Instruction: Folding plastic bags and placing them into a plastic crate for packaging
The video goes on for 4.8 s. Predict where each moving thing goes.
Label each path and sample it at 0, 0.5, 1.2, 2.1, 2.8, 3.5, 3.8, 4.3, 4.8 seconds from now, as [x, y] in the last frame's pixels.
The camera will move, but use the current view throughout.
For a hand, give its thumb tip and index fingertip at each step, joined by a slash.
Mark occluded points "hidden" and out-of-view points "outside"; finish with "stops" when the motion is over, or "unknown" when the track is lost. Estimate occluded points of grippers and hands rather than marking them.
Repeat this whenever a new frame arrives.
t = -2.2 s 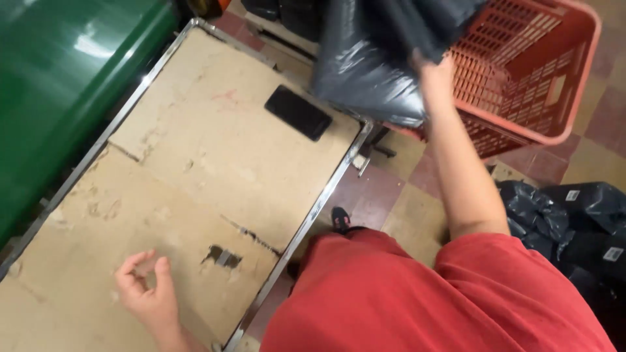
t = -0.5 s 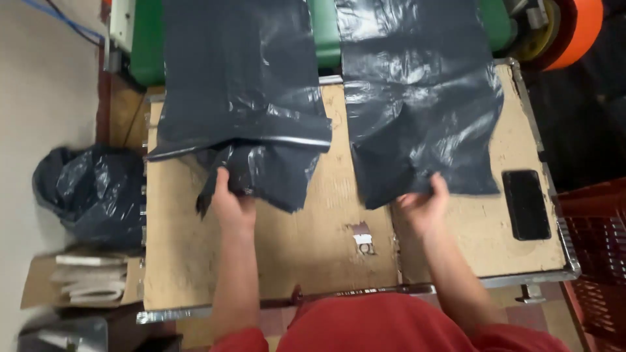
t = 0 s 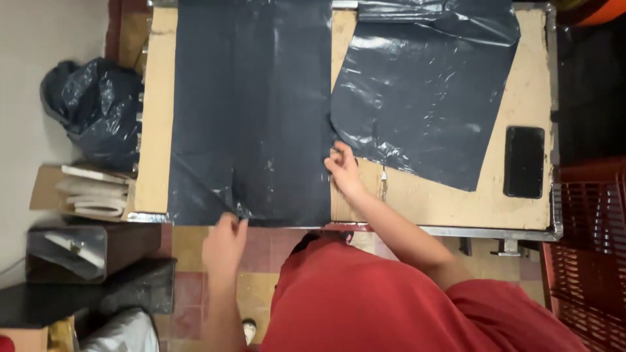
black plastic bag: [250, 112] [238, 132] [217, 143] [173, 163] [7, 178] [251, 83] [247, 75] [229, 86] [241, 144]
left hand: [247, 221]/[237, 227] [243, 187]/[224, 168] [211, 175]/[220, 164] [228, 241]/[211, 208] [34, 188]/[40, 195] [190, 75]/[186, 83] [204, 73]/[186, 69] [207, 68]/[255, 80] [192, 121]/[192, 118]
right hand: [326, 160]/[335, 144] [314, 125]/[329, 119] [330, 115]/[333, 119] [293, 188]/[293, 161] [353, 201]/[349, 188] [327, 40]/[335, 35] [314, 36]/[332, 30] [294, 49]/[296, 39] [340, 161]/[328, 159]

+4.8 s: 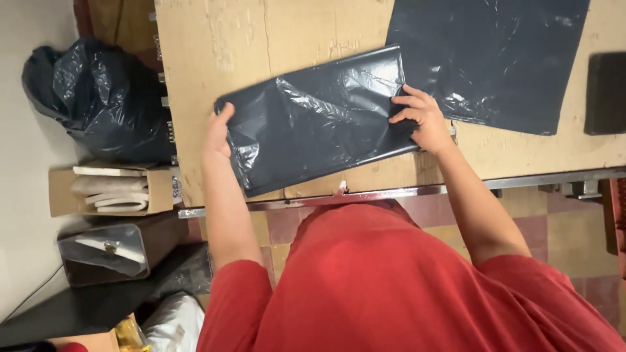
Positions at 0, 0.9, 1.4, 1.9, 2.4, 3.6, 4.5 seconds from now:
black plastic bag: [318, 119] [316, 117] [310, 124] [320, 144] [319, 128] [259, 139] [259, 139]
black plastic bag: [489, 57] [489, 57] [489, 57] [489, 57] [489, 57] [518, 24] [431, 52]
left hand: [225, 99]/[222, 96] [277, 123]/[250, 105] [284, 178]/[254, 144] [310, 181]/[312, 184] [268, 133]/[265, 136] [407, 135]/[430, 124] outside/[374, 9]
right hand: [403, 121]/[391, 121] [364, 97]/[388, 63] [347, 100]/[368, 59] [326, 208]/[318, 200] [389, 139]/[385, 140] outside outside

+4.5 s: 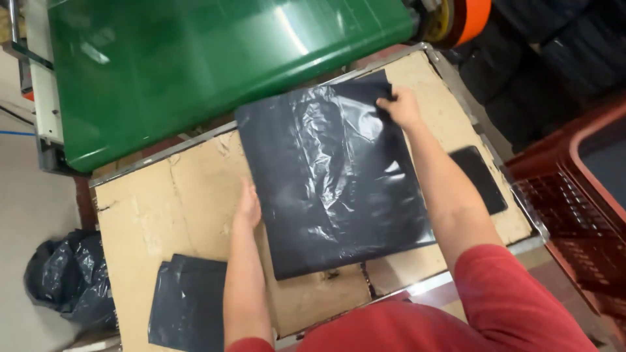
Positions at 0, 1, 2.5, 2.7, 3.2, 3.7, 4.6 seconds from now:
black plastic bag: [191, 303] [191, 303] [191, 303] [191, 303] [191, 303] [191, 303] [208, 319]
black plastic bag: [333, 176] [337, 170] [381, 237] [391, 219] [404, 221] [243, 275] [211, 313]
left hand: [249, 169]/[260, 174] [328, 164]/[328, 158] [354, 220]/[356, 234] [338, 191]/[342, 209] [363, 210]/[354, 203] [188, 315]/[169, 319] [195, 291]/[179, 281]
right hand: [379, 99]/[384, 97] [364, 93]/[367, 86] [383, 286]/[377, 283] [415, 251]/[404, 254] [419, 244]/[414, 249] [271, 292]/[270, 280] [225, 321]/[240, 277]

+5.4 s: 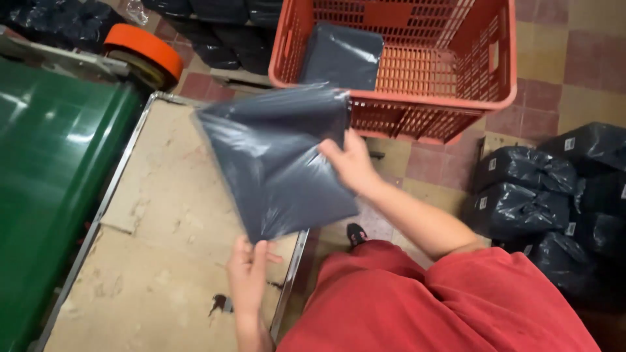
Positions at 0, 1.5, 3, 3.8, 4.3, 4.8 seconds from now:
black plastic bag: [282, 158] [394, 75] hidden hidden hidden hidden
left hand: [259, 245]/[258, 252] [273, 221]/[276, 221] outside outside/[33, 333] outside unknown
right hand: [323, 143]/[323, 131] [408, 49]/[416, 45] [168, 254]/[163, 242] [91, 180]/[99, 187] [203, 252]/[205, 251] outside

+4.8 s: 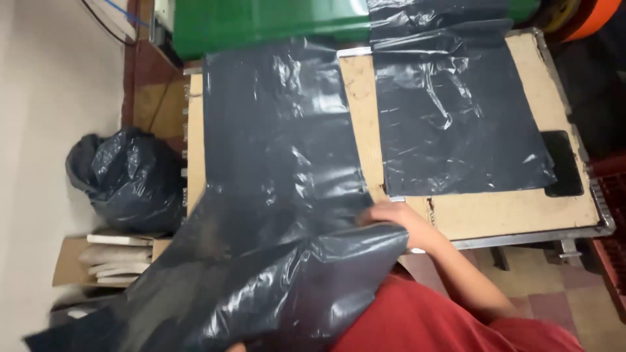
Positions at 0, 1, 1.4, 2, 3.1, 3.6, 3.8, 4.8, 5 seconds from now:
black plastic bag: [279, 196] [282, 143] [283, 144] [286, 147] [281, 146] [287, 138] [289, 136] [289, 180] [289, 183]
right hand: [369, 229]/[362, 225] [367, 172]/[377, 163] [358, 194]/[369, 191] [363, 198]/[375, 191] [376, 196]/[383, 189] [321, 90]/[323, 62] [318, 86]/[320, 53] [341, 219]/[337, 186] [291, 216]/[289, 175]

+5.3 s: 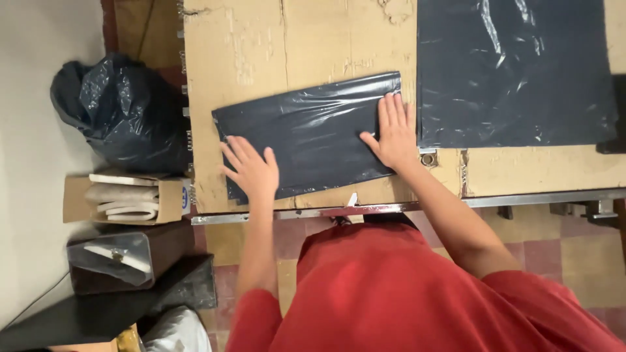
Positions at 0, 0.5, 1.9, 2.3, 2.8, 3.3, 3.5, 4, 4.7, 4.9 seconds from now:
black plastic bag: [514, 70] [514, 70] [490, 64] [496, 49] [516, 141] [450, 88] [433, 90] [439, 90] [441, 118] [440, 128]
left hand: [277, 151]/[251, 134] [288, 187]/[260, 153] [440, 133]/[454, 90] [458, 101]/[475, 94] outside outside/[405, 6] [397, 33]/[387, 38] [473, 49]/[480, 25] [366, 35]/[398, 47] [369, 73]/[377, 76]
right hand: [353, 136]/[373, 99] [345, 116]/[368, 77] [468, 128]/[477, 116] [470, 148]/[476, 152] outside [592, 31]/[596, 27] [570, 31]/[581, 28] [550, 5]/outside [590, 116]/[594, 114] [566, 146]/[566, 143]

